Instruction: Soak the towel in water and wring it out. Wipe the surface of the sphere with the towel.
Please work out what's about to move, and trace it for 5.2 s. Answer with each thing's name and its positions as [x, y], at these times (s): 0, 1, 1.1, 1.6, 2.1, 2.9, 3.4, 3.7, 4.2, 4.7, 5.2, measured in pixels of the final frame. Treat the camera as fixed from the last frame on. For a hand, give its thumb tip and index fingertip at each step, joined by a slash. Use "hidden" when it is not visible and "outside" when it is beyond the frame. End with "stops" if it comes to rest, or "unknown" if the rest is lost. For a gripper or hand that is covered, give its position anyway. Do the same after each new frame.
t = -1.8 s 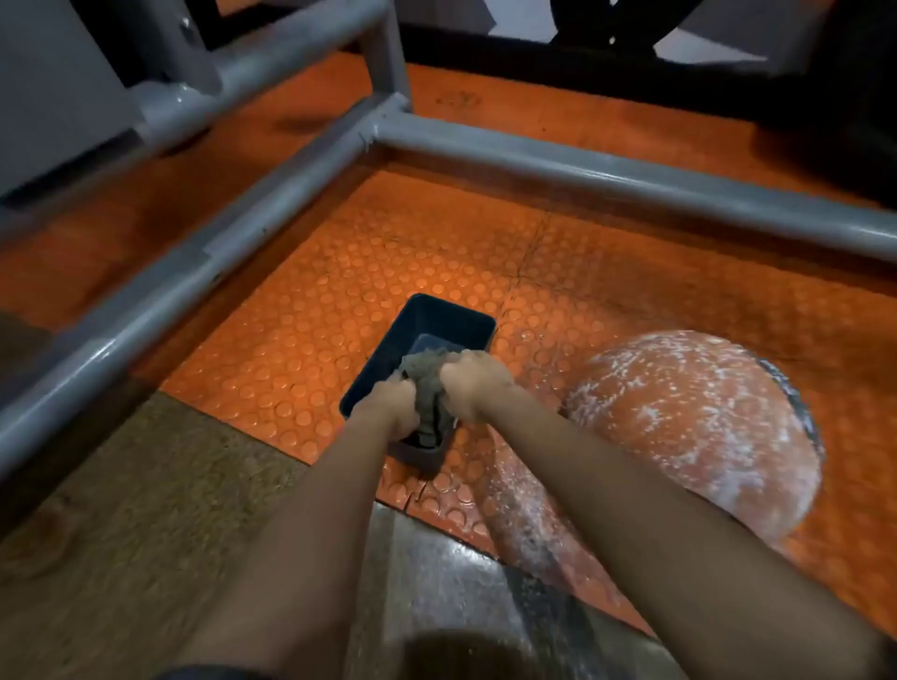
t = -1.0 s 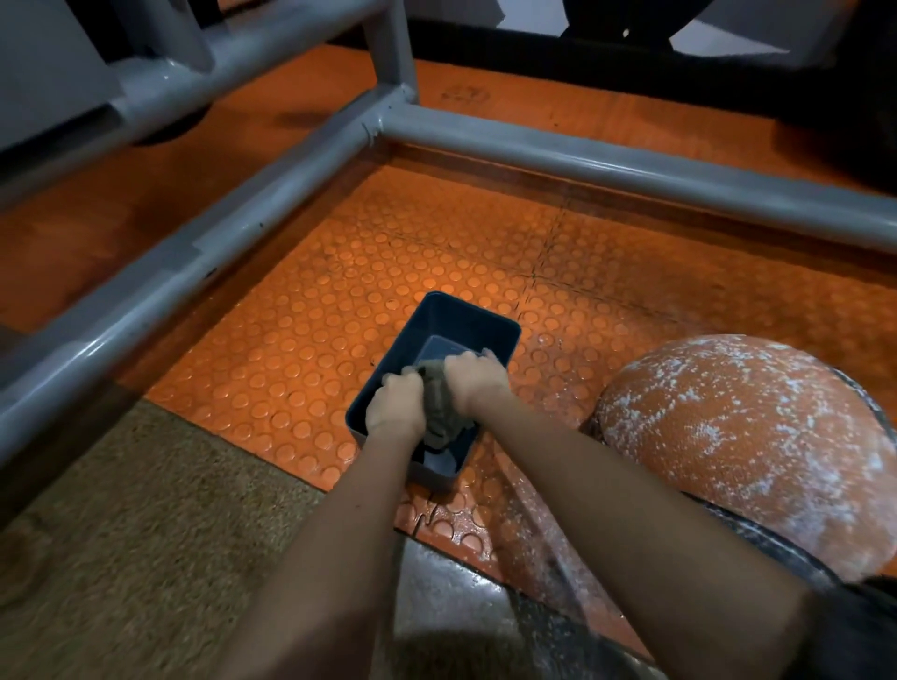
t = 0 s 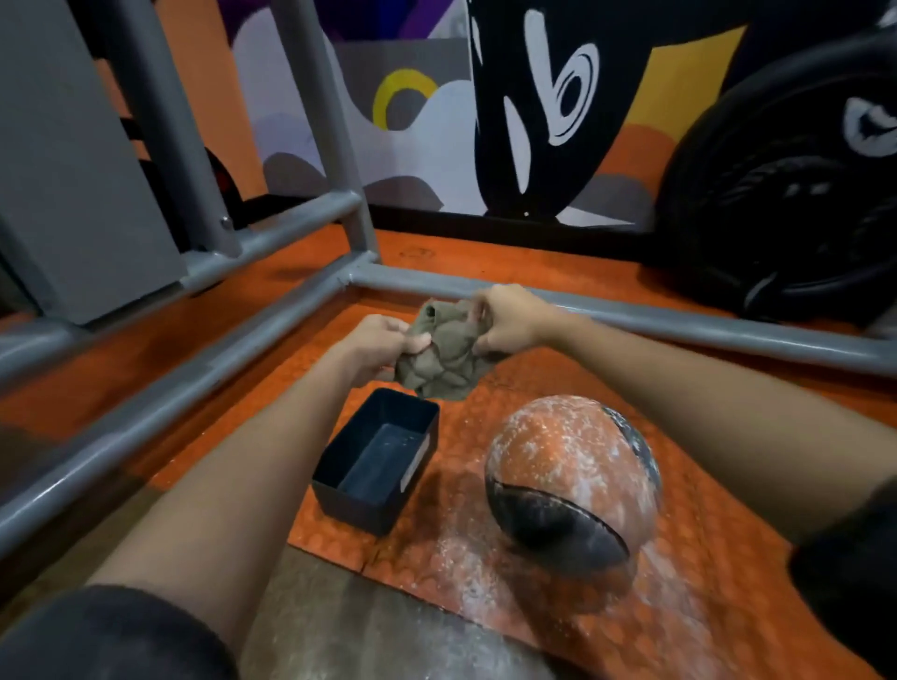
gray-green towel: [446, 349] [847, 517] [850, 541] [688, 482] [677, 456] [666, 484] [670, 461] [676, 484] [672, 456] [648, 470] [645, 479]
left hand: [433, 341]/[422, 345] [745, 452]/[751, 498] [740, 480]/[751, 536] [607, 475]/[601, 420] [598, 474]/[590, 420] [594, 509]/[588, 419] [607, 511]/[588, 419] [615, 515]/[592, 424] [613, 511]/[589, 420] [617, 509]/[592, 421] [626, 512]/[592, 424]
right hand: [476, 346]/[473, 327] outside outside [753, 505]/[758, 468] [738, 491]/[689, 429] [669, 489]/[654, 445] [693, 481]/[685, 438] [698, 500]/[690, 458] [692, 470]/[684, 433] [669, 495]/[657, 453] [664, 499]/[651, 462]

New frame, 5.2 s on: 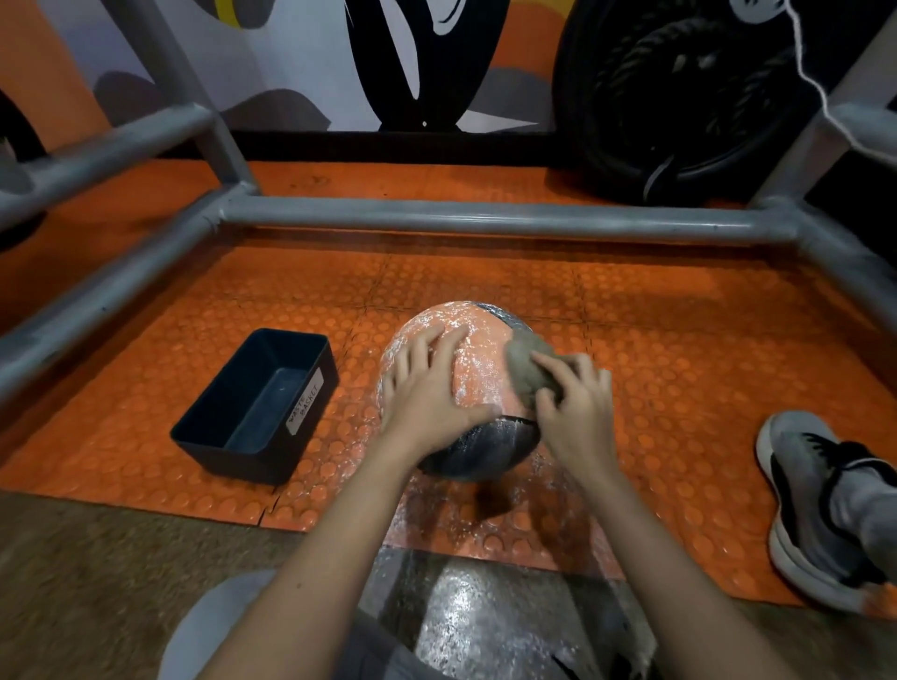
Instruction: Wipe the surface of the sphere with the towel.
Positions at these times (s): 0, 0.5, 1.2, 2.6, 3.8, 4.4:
gray-green towel: [528, 367] [549, 371] [517, 364] [566, 362] [533, 380] [563, 348]
orange and black ball: [467, 390] [470, 391] [467, 394] [473, 401] [473, 402] [476, 409]
left hand: [506, 402]/[466, 319] [485, 368]/[456, 296] [495, 399]/[462, 314] [500, 418]/[461, 325] [509, 417]/[470, 323] [503, 430]/[462, 333]
right hand: [546, 383]/[534, 349] [568, 382]/[550, 353] [542, 383]/[522, 349] [592, 370]/[579, 340] [559, 396]/[541, 366] [581, 362]/[572, 326]

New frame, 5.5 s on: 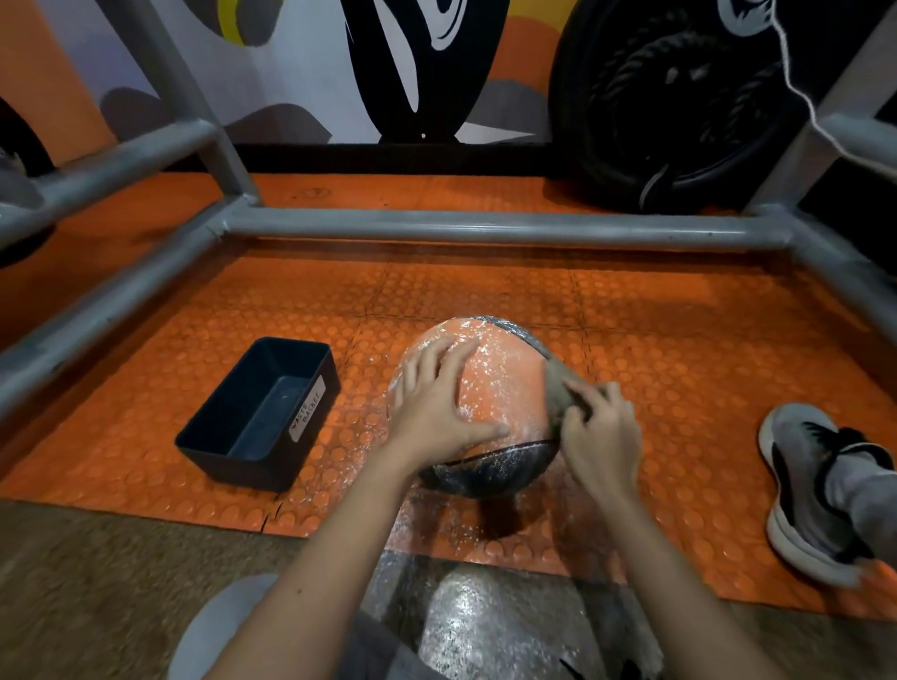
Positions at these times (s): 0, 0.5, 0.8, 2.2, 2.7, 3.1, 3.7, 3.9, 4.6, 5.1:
gray-green towel: [559, 394] [574, 406] [526, 376] [520, 391] [516, 395] [484, 373] [551, 431] [550, 380] [552, 414] [566, 429]
orange and black ball: [476, 407] [478, 405] [476, 405] [463, 395] [443, 392] [444, 408] [449, 413] [454, 412] [462, 414] [464, 413]
left hand: [515, 424]/[480, 332] [513, 423]/[478, 333] [503, 423]/[469, 333] [468, 373]/[458, 327] [467, 343]/[452, 309] [462, 398]/[452, 351] [475, 407]/[465, 358] [486, 407]/[477, 360] [504, 416]/[491, 364] [503, 417]/[490, 365]
right hand: [578, 400]/[565, 375] [589, 416]/[576, 386] [552, 399]/[535, 365] [533, 424]/[521, 386] [531, 418]/[520, 383] [507, 401]/[490, 366] [556, 441]/[550, 411] [566, 392]/[561, 356] [561, 425]/[554, 397] [579, 440]/[579, 411]

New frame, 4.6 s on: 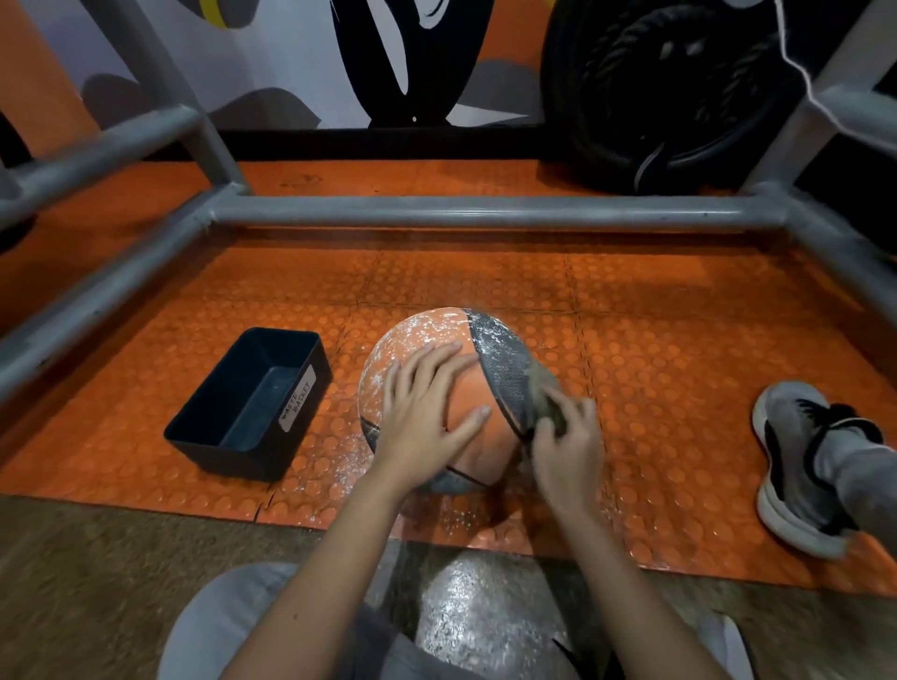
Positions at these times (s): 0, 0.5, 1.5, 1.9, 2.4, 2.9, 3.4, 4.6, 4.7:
gray-green towel: [541, 400] [556, 415] [559, 354] [551, 361] [514, 355] [513, 353] [497, 370] [558, 369] [519, 348]
left hand: [490, 403]/[478, 350] [489, 403]/[476, 351] [487, 399]/[475, 348] [484, 414]/[455, 339] [482, 421]/[445, 333] [484, 412]/[443, 328] [482, 402]/[439, 323] [491, 414]/[449, 331] [490, 416]/[450, 332]
right hand: [550, 410]/[543, 382] [569, 425]/[569, 396] [576, 364]/[570, 330] [569, 370]/[561, 337] [536, 363]/[512, 329] [532, 376]/[512, 342] [519, 392]/[501, 360] [576, 384]/[559, 355] [539, 364]/[520, 334]

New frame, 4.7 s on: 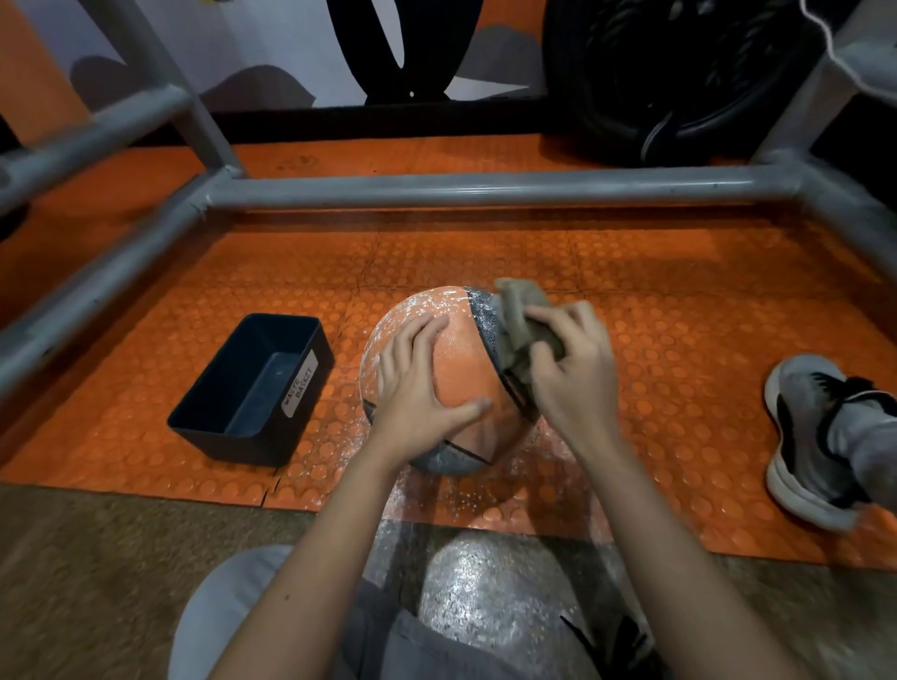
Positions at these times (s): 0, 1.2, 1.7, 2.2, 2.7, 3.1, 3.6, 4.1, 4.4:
gray-green towel: [523, 327] [551, 405] [547, 404] [536, 373] [520, 382] [523, 392] [491, 365] [438, 364] [438, 337]
orange and black ball: [453, 380] [454, 370] stops
left hand: [494, 397]/[452, 312] [484, 380]/[452, 287] [487, 363]/[458, 279] [486, 380]/[459, 284] [488, 393]/[449, 288] [486, 377]/[460, 286] [469, 333]/[469, 330] [396, 309]/[398, 305] [446, 320]/[409, 300]
right hand: [543, 343]/[524, 312] [561, 395]/[555, 362] [555, 394]/[554, 367] [540, 367]/[540, 338] [523, 390]/[522, 355] [533, 389]/[532, 354] [553, 348]/[544, 307] [495, 352]/[481, 314] [507, 327]/[477, 319]

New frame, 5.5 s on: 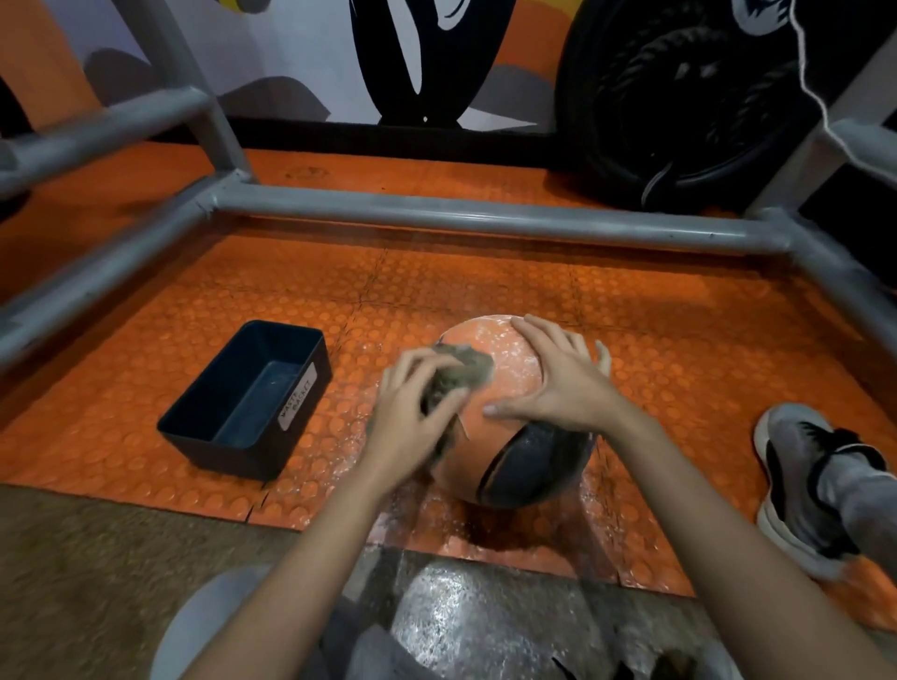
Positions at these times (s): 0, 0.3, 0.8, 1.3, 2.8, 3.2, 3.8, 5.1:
gray-green towel: [454, 384] [423, 405] [432, 404] [478, 392] [421, 412] [425, 414] [450, 391] [465, 410]
left hand: [468, 385]/[466, 366] [439, 355]/[447, 339] [444, 353]/[449, 337] [489, 372]/[499, 354] [431, 353]/[451, 345] [433, 357]/[454, 348] [453, 378]/[467, 364] [468, 409]/[478, 387]
right hand: [477, 413]/[507, 313] [492, 429]/[519, 319] [508, 429]/[530, 322] [504, 429]/[529, 322] [485, 434]/[510, 322] [485, 428]/[508, 319] [486, 428]/[508, 321] [496, 403]/[516, 311]

